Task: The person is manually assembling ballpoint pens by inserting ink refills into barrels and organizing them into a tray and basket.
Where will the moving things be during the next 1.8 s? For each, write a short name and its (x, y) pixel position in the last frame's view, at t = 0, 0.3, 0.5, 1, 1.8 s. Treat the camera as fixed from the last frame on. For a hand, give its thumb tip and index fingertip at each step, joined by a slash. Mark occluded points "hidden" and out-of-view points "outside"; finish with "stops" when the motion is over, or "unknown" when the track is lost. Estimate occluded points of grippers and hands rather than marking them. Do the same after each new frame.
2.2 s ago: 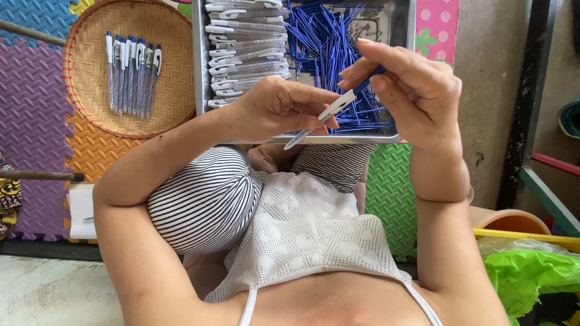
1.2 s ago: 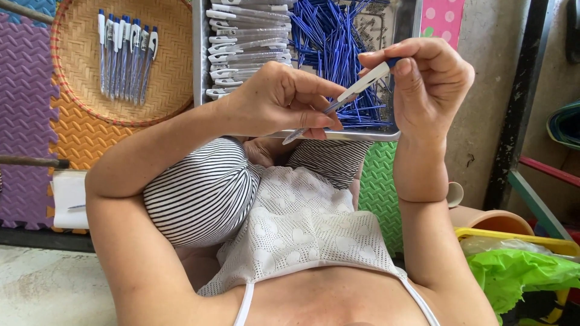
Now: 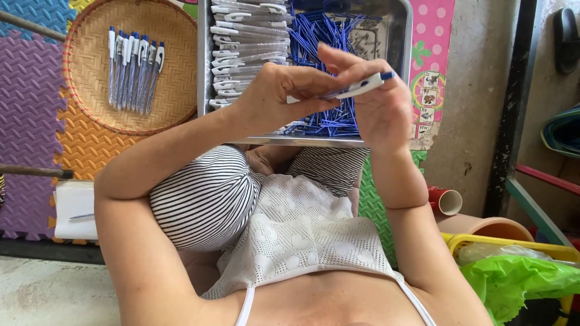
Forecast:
right hand: (375, 93)/(345, 83) (386, 82)/(347, 100) (379, 92)/(341, 88) (329, 100)/(336, 87) (363, 89)/(342, 70)

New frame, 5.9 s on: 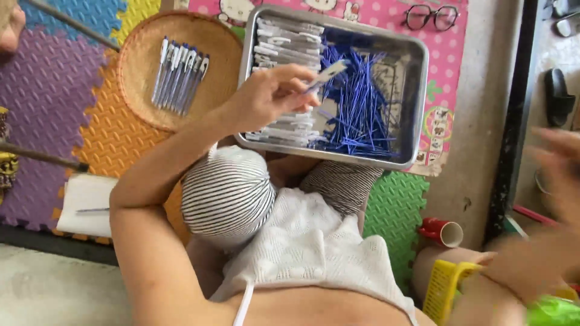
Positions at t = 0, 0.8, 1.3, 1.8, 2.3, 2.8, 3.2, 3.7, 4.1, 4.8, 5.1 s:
clear pen with white clip and blue button: (319, 81) (166, 79) (168, 87) (163, 91) stops
thin blue ink refill: hidden hidden hidden hidden hidden (373, 97) (398, 112) (388, 108) (398, 121) (394, 124) (394, 124)
left hand: (309, 102)/(318, 85) (173, 85)/(168, 73) (171, 100)/(164, 86) (222, 73)/(230, 57) (311, 74)/(312, 75) (314, 87)/(317, 82) (323, 89)/(324, 90) (335, 119)/(351, 108) (322, 119)/(325, 112) (330, 115)/(324, 109) (317, 128)/(322, 115)

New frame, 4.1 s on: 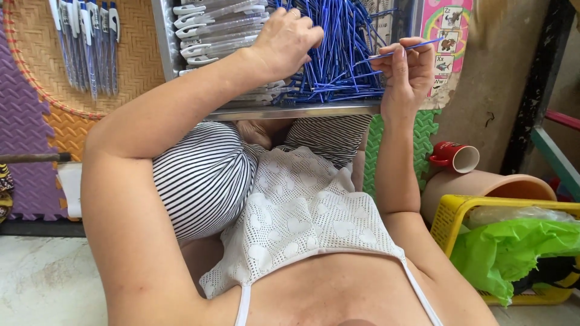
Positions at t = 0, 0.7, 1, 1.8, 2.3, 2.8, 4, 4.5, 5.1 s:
thin blue ink refill: (406, 49) (401, 53) (401, 53) (398, 56) (389, 57) (398, 53) (381, 61) (404, 59) (398, 67)
left hand: (308, 55)/(310, 45) (316, 48)/(308, 41) (304, 67)/(308, 48) (319, 51)/(321, 46) (326, 45)/(334, 44) (344, 56)/(345, 51) (352, 70)/(359, 61) outside outside
right hand: (398, 51)/(405, 43) (395, 55)/(402, 46) (393, 56)/(400, 47) (391, 59)/(399, 50) (392, 58)/(397, 46) (397, 55)/(406, 46) (377, 63)/(375, 58) (410, 61)/(411, 52) (400, 68)/(401, 58)

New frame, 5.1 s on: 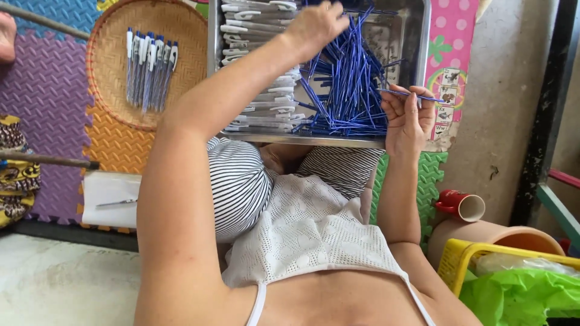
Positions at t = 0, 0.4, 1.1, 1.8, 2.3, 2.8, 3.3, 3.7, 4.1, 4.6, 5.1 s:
thin blue ink refill: (411, 96) (417, 93) (418, 84) (429, 51) (413, 87) (328, 79) hidden hidden hidden hidden hidden
clear pen barrel with white clip: hidden hidden (328, 21) (346, 33) (350, 102) (336, 64) (289, 40) (282, 35) (282, 38) (279, 40) (287, 34)
left hand: (323, 28)/(331, 27) (266, 51)/(272, 40) (306, 10)/outside (339, 50)/(332, 32) (345, 100)/(360, 102) (339, 68)/(357, 63) (293, 9)/(306, 32) (285, 7)/(302, 33) (289, 13)/(299, 40) (289, 12)/(300, 37) (305, 40)/(310, 32)
right hand: (413, 97)/(414, 89) (413, 93)/(417, 85) (414, 89)/(422, 81) (434, 64)/(439, 50) (401, 88)/(398, 83) outside/(567, 187) (362, 88)/(361, 75) (348, 37)/(352, 32) (348, 53)/(347, 44) (348, 57)/(345, 47) (357, 30)/(352, 15)

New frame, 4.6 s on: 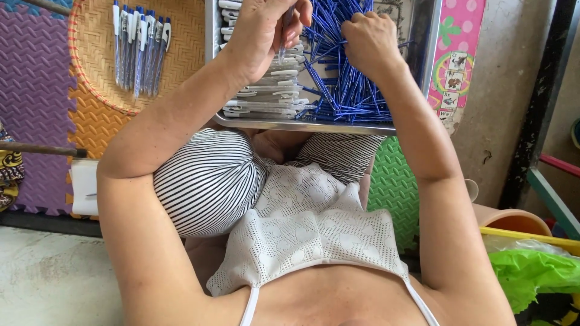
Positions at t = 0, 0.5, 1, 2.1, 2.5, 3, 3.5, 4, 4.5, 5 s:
clear pen barrel with white clip: (286, 22) (294, 15) (310, 18) (329, 78) (329, 76) (322, 70) (328, 65) (329, 72) (342, 62) (343, 65)
blue pen plunger: hidden (368, 9) (331, 46) (408, 33) (388, 26) (373, 21) (382, 22) (379, 32) (394, 12) (388, 18)
left hand: outside/(309, 18) (314, 23)/(320, 14) (328, 46)/(325, 35) (336, 94)/(368, 77) (332, 90)/(363, 82) (325, 83)/(352, 73) (333, 81)/(365, 59) (335, 81)/(363, 73) (333, 90)/(352, 88) (334, 96)/(354, 95)
right hand: (350, 44)/(347, 33) (366, 14)/outside (335, 56)/(337, 42) (417, 36)/(433, 8) (378, 29)/(395, 5) (362, 28)/(365, 12) (394, 13)/(379, 14) (380, 23)/(371, 22) (406, 2)/outside (395, 14)/(389, 8)

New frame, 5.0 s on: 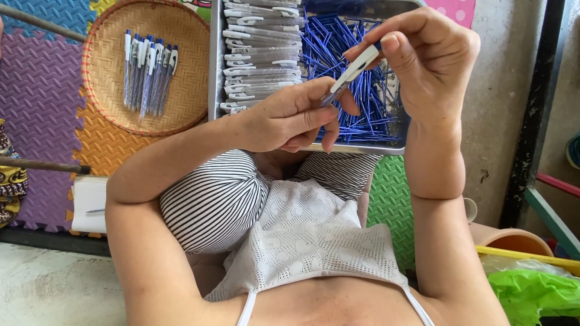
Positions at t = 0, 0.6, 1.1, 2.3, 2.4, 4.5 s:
clear pen barrel with white clip: (339, 86) (330, 79) (331, 71) (327, 107) (330, 100) hidden
blue pen plunger: (378, 45) (370, 36) (367, 34) hidden hidden hidden
left hand: (331, 113)/(350, 113) (325, 106)/(345, 102) (323, 97)/(340, 84) (321, 113)/(342, 110) (324, 110)/(344, 106) (269, 39)/(270, 31)
right hand: (383, 43)/(378, 37) (356, 73)/(366, 22) (318, 79)/(347, 19) (373, 80)/(338, 102) (368, 77)/(339, 92) (382, 42)/(381, 28)

